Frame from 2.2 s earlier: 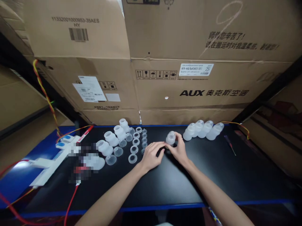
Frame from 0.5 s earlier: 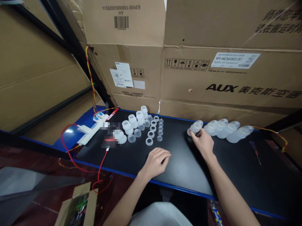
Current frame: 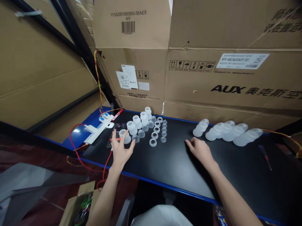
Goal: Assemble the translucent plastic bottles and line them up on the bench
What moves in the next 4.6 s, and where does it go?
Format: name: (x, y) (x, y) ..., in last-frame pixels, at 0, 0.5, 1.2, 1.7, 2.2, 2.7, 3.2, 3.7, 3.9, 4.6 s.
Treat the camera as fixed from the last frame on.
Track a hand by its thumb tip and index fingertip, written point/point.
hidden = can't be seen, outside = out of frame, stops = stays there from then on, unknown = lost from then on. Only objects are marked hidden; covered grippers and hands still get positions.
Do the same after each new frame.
translucent bottle body: (125, 136) (126, 136) (128, 138) (131, 139) (142, 141) (172, 138) (179, 129) stops
translucent screw ring: (153, 143) (153, 143) (164, 138) (166, 138) (168, 138) (192, 134) (196, 129) (187, 137) stops
clear silicone nipple: (163, 139) (163, 139) (165, 138) (167, 138) (169, 138) (191, 134) (196, 130) (185, 138) (185, 139) (186, 137)
clear dome cap: (136, 139) (137, 138) (139, 138) (142, 143) (152, 146) (180, 145) (188, 137) stops
left hand: (133, 140)/(128, 131) (135, 140)/(134, 135) (136, 141)/(136, 138) (138, 145)/(138, 142) (145, 148)/(149, 144) (173, 145)/(179, 141) (179, 137)/(183, 134) (182, 142)/(185, 135) (182, 141)/(184, 138) (187, 150)/(182, 132)
right hand: (187, 141)/(190, 145) (157, 147)/(155, 140) (165, 142)/(163, 141) (169, 142)/(163, 140) (171, 143)/(168, 142) (192, 134)/(192, 137) (201, 129)/(196, 131) (189, 138)/(186, 140) (189, 138)/(186, 139) (184, 142)/(183, 133)

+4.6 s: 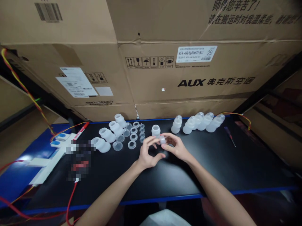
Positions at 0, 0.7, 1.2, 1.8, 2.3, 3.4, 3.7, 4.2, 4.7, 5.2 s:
translucent bottle body: (156, 132) (156, 132) (157, 133) (154, 146) (152, 139) (152, 139) (152, 142) (154, 144) (155, 145) (158, 147)
translucent screw ring: (163, 141) (165, 142) (170, 132) (164, 142) (159, 133) (159, 133) (160, 136) (162, 139) (162, 140) hidden
clear silicone nipple: (163, 140) (165, 140) (170, 131) (168, 141) (163, 130) (162, 130) (164, 133) (166, 136) (167, 137) hidden
clear dome cap: (166, 138) (166, 138) (166, 138) (166, 138) (166, 138) (165, 139) (180, 130) (167, 136) (167, 137) (168, 140)
left hand: (165, 155)/(156, 137) (169, 164)/(163, 138) (159, 136)/(153, 128) (159, 151)/(160, 139) (154, 142)/(156, 133) (157, 141)/(154, 131) (158, 143)/(156, 133) (160, 148)/(159, 139) (161, 149)/(160, 139) (158, 148)/(162, 141)
right hand: (161, 146)/(160, 136) (164, 149)/(161, 139) (168, 138)/(168, 128) (164, 149)/(161, 138) (164, 146)/(175, 149) (164, 141)/(163, 134) (176, 129)/(178, 122) (165, 140)/(165, 133) (164, 142)/(165, 134) (162, 140)/(162, 140)

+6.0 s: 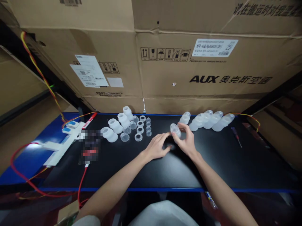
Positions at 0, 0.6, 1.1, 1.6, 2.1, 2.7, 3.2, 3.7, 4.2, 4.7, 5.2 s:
translucent bottle body: (175, 132) (174, 130) (177, 126) stops
translucent screw ring: (139, 137) (139, 137) (140, 136) (153, 142) (163, 145) (166, 136) (166, 134) (164, 136) (164, 145) (165, 148) (166, 137)
clear silicone nipple: (149, 133) (149, 133) (149, 133) (149, 133) (149, 132) (161, 137) (161, 135) (163, 136) (163, 144) (164, 147) (166, 133)
clear dome cap: (174, 128) (176, 126) (181, 122) stops
left hand: (171, 146)/(173, 133) (167, 138)/(169, 136) (144, 133)/(137, 136) (152, 146)/(153, 148) (150, 133)/(149, 130) (163, 134)/(159, 135) (160, 127)/(161, 134) (165, 137)/(162, 130) (168, 147)/(163, 141) (170, 148)/(165, 144) (164, 137)/(165, 133)
right hand: (174, 132)/(177, 124) (174, 131)/(177, 123) (179, 129)/(185, 119) (170, 137)/(167, 134) (163, 150)/(159, 140) (164, 140)/(166, 129) (166, 137)/(166, 128) (165, 139)/(164, 130) (163, 152)/(161, 143) (163, 155)/(160, 148) (165, 140)/(168, 131)

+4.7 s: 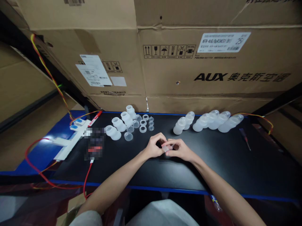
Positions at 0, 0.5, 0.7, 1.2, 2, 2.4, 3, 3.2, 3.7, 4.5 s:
translucent bottle body: (113, 132) (113, 132) (113, 132) (113, 132) (113, 132) (113, 132) (112, 133) (109, 132) (133, 133) (165, 143)
translucent screw ring: (167, 149) (167, 137) (170, 138) (170, 136) (163, 141) (166, 142) (166, 138) (166, 138) (167, 137) (171, 139)
clear silicone nipple: (166, 148) (168, 133) (169, 134) (169, 132) (164, 140) (167, 141) (167, 138) (167, 138) (168, 137) (172, 138)
left hand: (172, 149)/(167, 144) (166, 137)/(167, 133) (169, 142)/(168, 133) (167, 140)/(170, 137) (164, 140)/(166, 141) (165, 140)/(163, 139) (113, 129)/(106, 111) (108, 129)/(105, 114) (129, 129)/(125, 120) (172, 152)/(163, 138)
right hand: (165, 155)/(162, 148) (168, 140)/(170, 131) (172, 137)/(171, 135) (171, 137)/(172, 136) (166, 143)/(166, 139) (165, 147)/(168, 142) (165, 141)/(168, 136) (165, 141)/(166, 136) (166, 140)/(168, 130) (170, 143)/(172, 133)

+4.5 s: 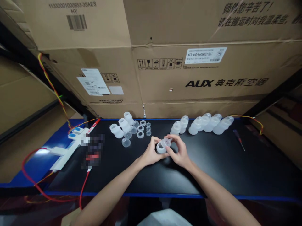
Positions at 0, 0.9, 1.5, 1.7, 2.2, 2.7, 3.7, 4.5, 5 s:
translucent bottle body: (161, 148) (157, 152) (158, 148) (157, 148) (158, 149) (161, 153) (159, 146) (159, 144) (159, 143)
translucent screw ring: (167, 143) (167, 145) (168, 145) (166, 144) (167, 145) (169, 150) (169, 145) (166, 141) (165, 139)
clear dome cap: (126, 142) (126, 142) (126, 142) (126, 142) (126, 142) (126, 142) (126, 142) (126, 142) (124, 148)
left hand: (169, 156)/(160, 142) (164, 154)/(165, 151) (166, 155)/(165, 142) (165, 154)/(164, 143) (166, 155)/(164, 140) (166, 155)/(167, 145) (164, 151)/(162, 139) unknown
right hand: (166, 147)/(167, 137) (165, 150)/(164, 141) (169, 149)/(167, 135) (169, 150)/(165, 137) (165, 151)/(164, 137) (164, 145)/(169, 148) (167, 143)/(166, 139) (123, 149)/(119, 140) (124, 156)/(121, 149)

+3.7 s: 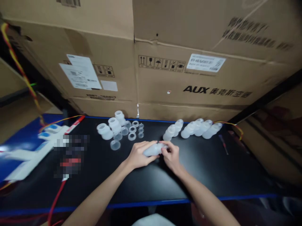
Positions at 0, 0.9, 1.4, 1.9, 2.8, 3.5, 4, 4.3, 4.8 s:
translucent bottle body: (152, 150) (152, 147) (152, 145) (151, 146) (148, 148) (152, 150) (163, 147) (166, 150) (175, 147)
translucent screw ring: (162, 148) (159, 144) (158, 142) (158, 143) (157, 145) hidden hidden hidden hidden
translucent screw ring: (132, 136) (132, 136) (132, 136) (132, 136) (132, 136) (132, 136) (132, 136) (132, 136) (149, 146)
clear dome cap: (115, 144) (115, 144) (113, 151) (135, 146) (160, 143) (163, 144) (167, 141) (171, 145) (180, 141)
right hand: (160, 147)/(159, 143) (110, 152)/(106, 142) (111, 160)/(108, 152) (142, 151)/(140, 143) (162, 146)/(160, 139) (159, 146)/(162, 144) (164, 142)/(164, 137) (168, 144)/(166, 141) (179, 136)/(177, 139)

